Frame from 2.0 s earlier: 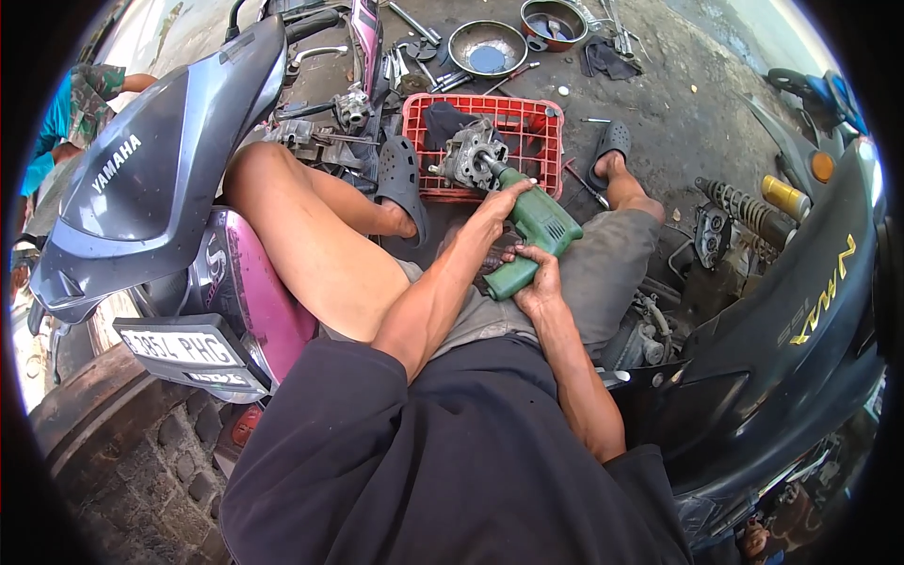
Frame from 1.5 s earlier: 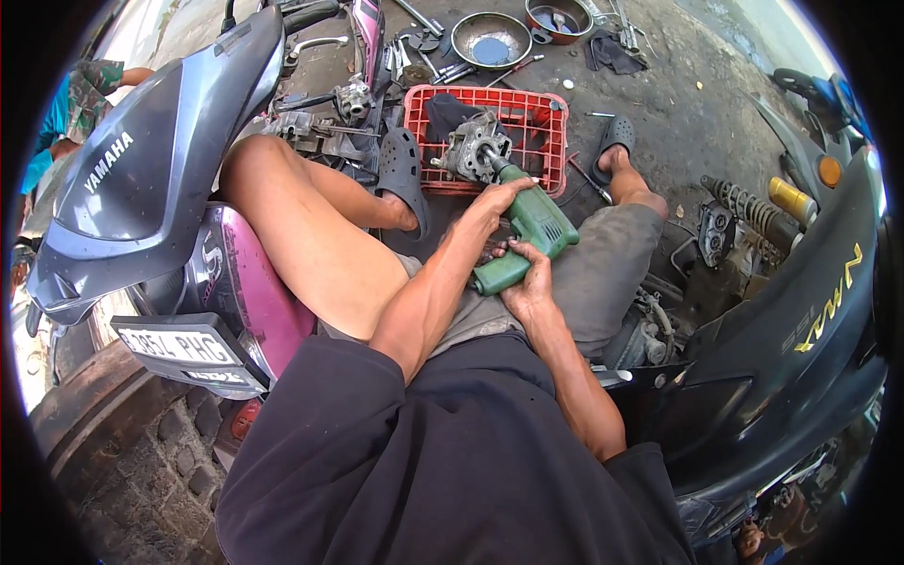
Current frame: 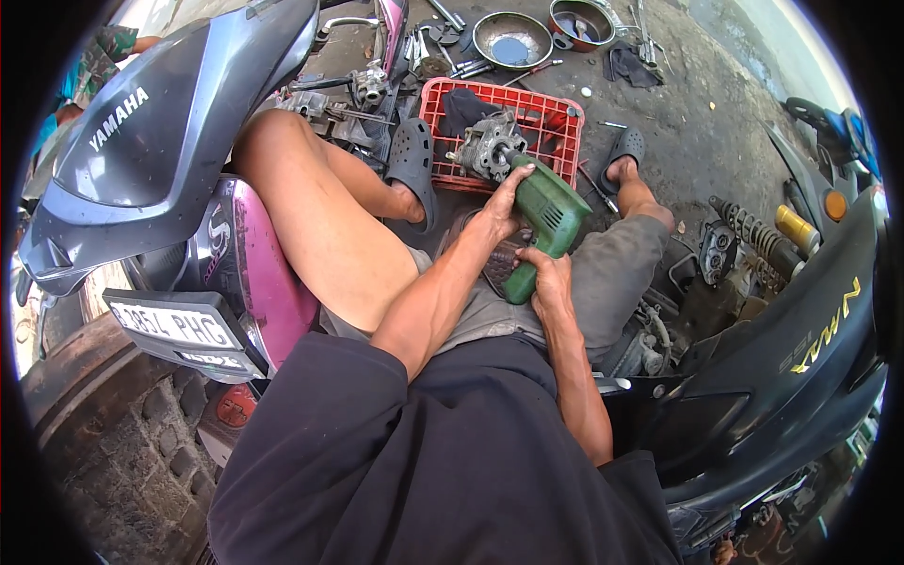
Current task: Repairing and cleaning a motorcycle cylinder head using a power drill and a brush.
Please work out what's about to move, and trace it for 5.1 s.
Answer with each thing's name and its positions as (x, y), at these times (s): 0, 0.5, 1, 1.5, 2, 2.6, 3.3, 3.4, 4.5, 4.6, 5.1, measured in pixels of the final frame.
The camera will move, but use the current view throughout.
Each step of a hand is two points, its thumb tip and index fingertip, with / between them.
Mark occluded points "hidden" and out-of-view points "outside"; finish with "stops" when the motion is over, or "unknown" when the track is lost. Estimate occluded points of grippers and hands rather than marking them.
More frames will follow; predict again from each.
green electric drill: (548, 206) (549, 203) (542, 191) (520, 223) stops
left hand: (531, 164)/(549, 176) (516, 152)/(549, 174) (506, 137)/(544, 166) (520, 184)/(526, 187) (518, 188)/(528, 193) (514, 189)/(526, 196) stops
right hand: (522, 252)/(526, 241) (529, 253)/(531, 245) (559, 244)/(563, 224) (562, 267)/(558, 238) (560, 270)/(557, 237) (555, 272)/(550, 239) stops

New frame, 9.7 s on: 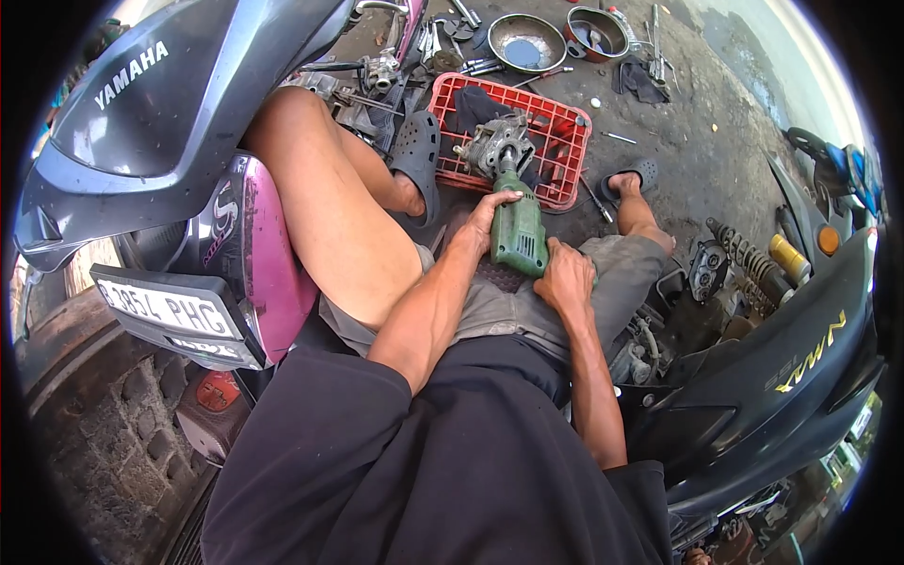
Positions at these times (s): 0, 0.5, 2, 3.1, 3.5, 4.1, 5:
left hand: (518, 195)/(530, 202) (519, 195)/(532, 203) (520, 195)/(532, 202) (518, 191)/(531, 202) (517, 191)/(531, 202) (532, 195)/(546, 204) (514, 174)/(548, 201)

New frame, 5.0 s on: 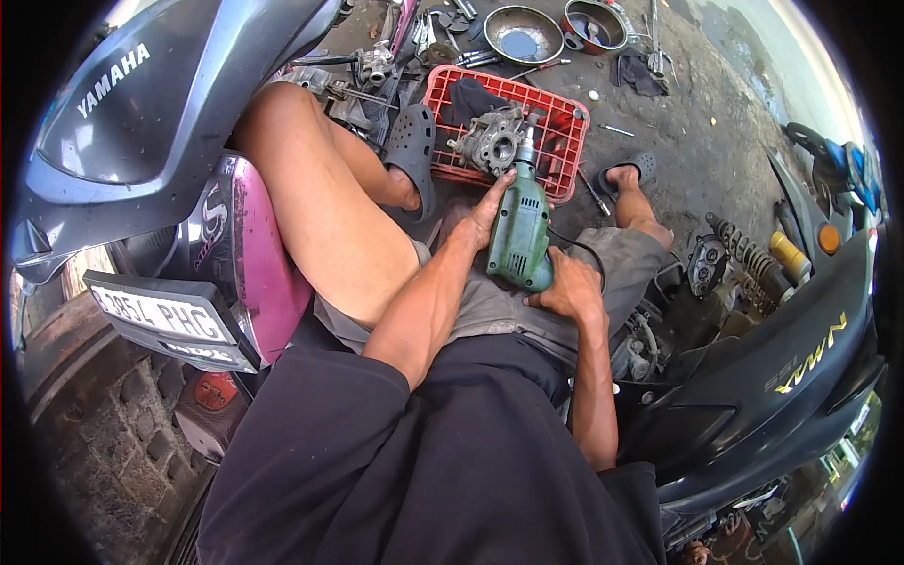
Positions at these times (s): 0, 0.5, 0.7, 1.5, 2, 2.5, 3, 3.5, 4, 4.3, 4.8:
left hand: (510, 167)/(544, 194) (511, 167)/(544, 195) (511, 166)/(544, 194) (527, 161)/(558, 190) (537, 169)/(559, 192) (534, 170)/(559, 191) (528, 172)/(551, 194) (527, 171)/(550, 196) (527, 173)/(548, 196) (525, 175)/(547, 197) (520, 178)/(542, 200)

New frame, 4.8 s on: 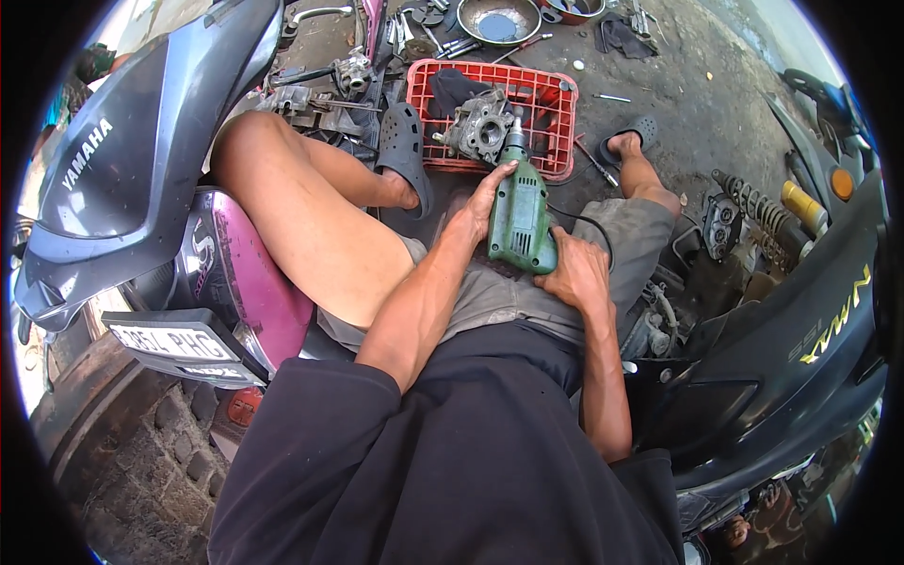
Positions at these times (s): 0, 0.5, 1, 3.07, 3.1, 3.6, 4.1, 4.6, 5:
right hand: (542, 277)/(558, 232) (539, 280)/(556, 238) (543, 271)/(558, 233) (558, 263)/(558, 231) stops

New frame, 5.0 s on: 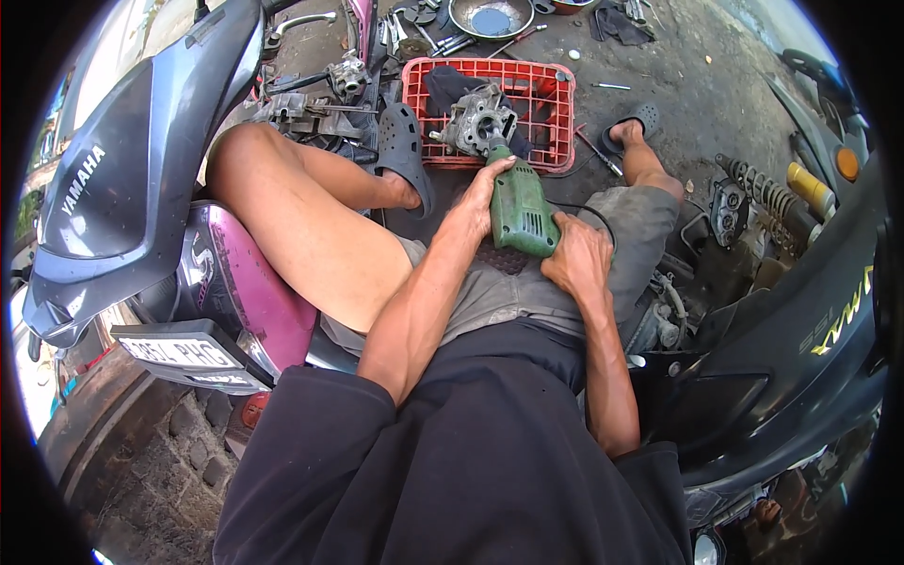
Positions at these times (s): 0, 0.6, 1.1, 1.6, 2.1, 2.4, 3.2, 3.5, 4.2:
green electric drill: (521, 206) (520, 206) (520, 197) (536, 184) (563, 164) (562, 165) (530, 186) (522, 199) (507, 204)
left hand: (510, 157)/(528, 171) (512, 157)/(526, 170) (510, 151)/(522, 164) (519, 135)/(536, 150) (544, 122)/(546, 133) (543, 120)/(549, 131) (507, 145)/(532, 152) (498, 156)/(530, 164) (480, 179)/(522, 184)
right hand: (559, 254)/(559, 221) (560, 254)/(558, 220) (562, 242)/(559, 211) (569, 232)/(564, 202) (576, 229)/(578, 216) (575, 226)/(578, 215) (560, 235)/(563, 203) (580, 180)/(568, 157) (562, 69)/(577, 58)

